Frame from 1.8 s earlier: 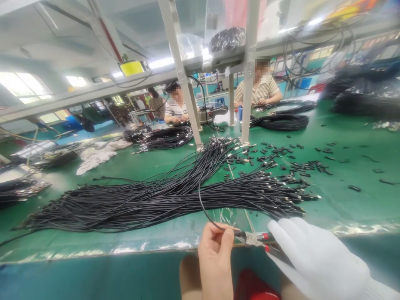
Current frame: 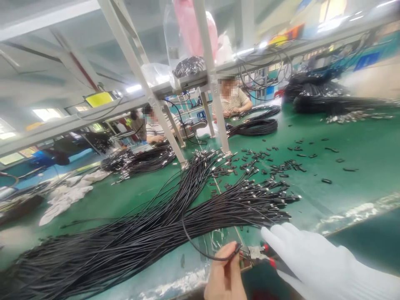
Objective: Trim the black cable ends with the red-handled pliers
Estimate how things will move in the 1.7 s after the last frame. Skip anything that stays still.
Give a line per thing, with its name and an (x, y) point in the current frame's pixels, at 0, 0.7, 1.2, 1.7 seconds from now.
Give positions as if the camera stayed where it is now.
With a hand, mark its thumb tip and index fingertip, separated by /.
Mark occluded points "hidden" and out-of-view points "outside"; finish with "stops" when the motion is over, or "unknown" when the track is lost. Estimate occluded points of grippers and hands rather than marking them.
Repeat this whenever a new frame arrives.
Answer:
red-handled pliers: (263, 254) (260, 249) (259, 247) (274, 251)
left hand: (233, 248)/(233, 245) (224, 253)/(233, 240) (227, 250)/(235, 239) unknown
right hand: (289, 250)/(277, 241) (275, 242)/(273, 244) (276, 242)/(275, 247) (286, 243)/(276, 233)

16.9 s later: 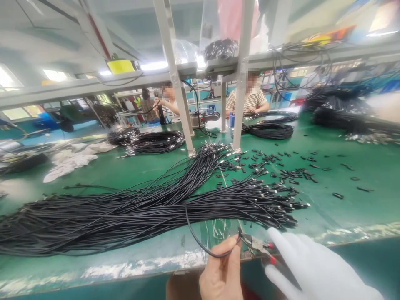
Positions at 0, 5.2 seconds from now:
red-handled pliers: (266, 250) (276, 231)
black cable with plug: (194, 237) (218, 218)
right hand: (274, 256)/(265, 230) (268, 238)/(262, 252)

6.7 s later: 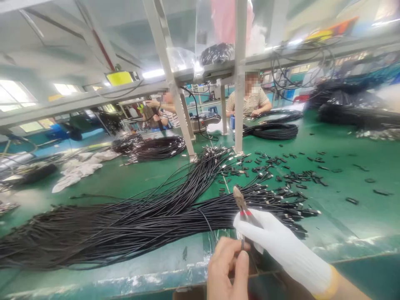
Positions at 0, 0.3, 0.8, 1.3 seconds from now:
red-handled pliers: (246, 214) (238, 221) (259, 245) (258, 246)
left hand: (244, 246)/(251, 251) (241, 257)/(249, 260) (234, 255)/(242, 254) (234, 257)/(242, 260)
right hand: (235, 223)/(240, 231) (234, 229)/(239, 241) (268, 246)/(263, 227) (266, 242)/(260, 224)

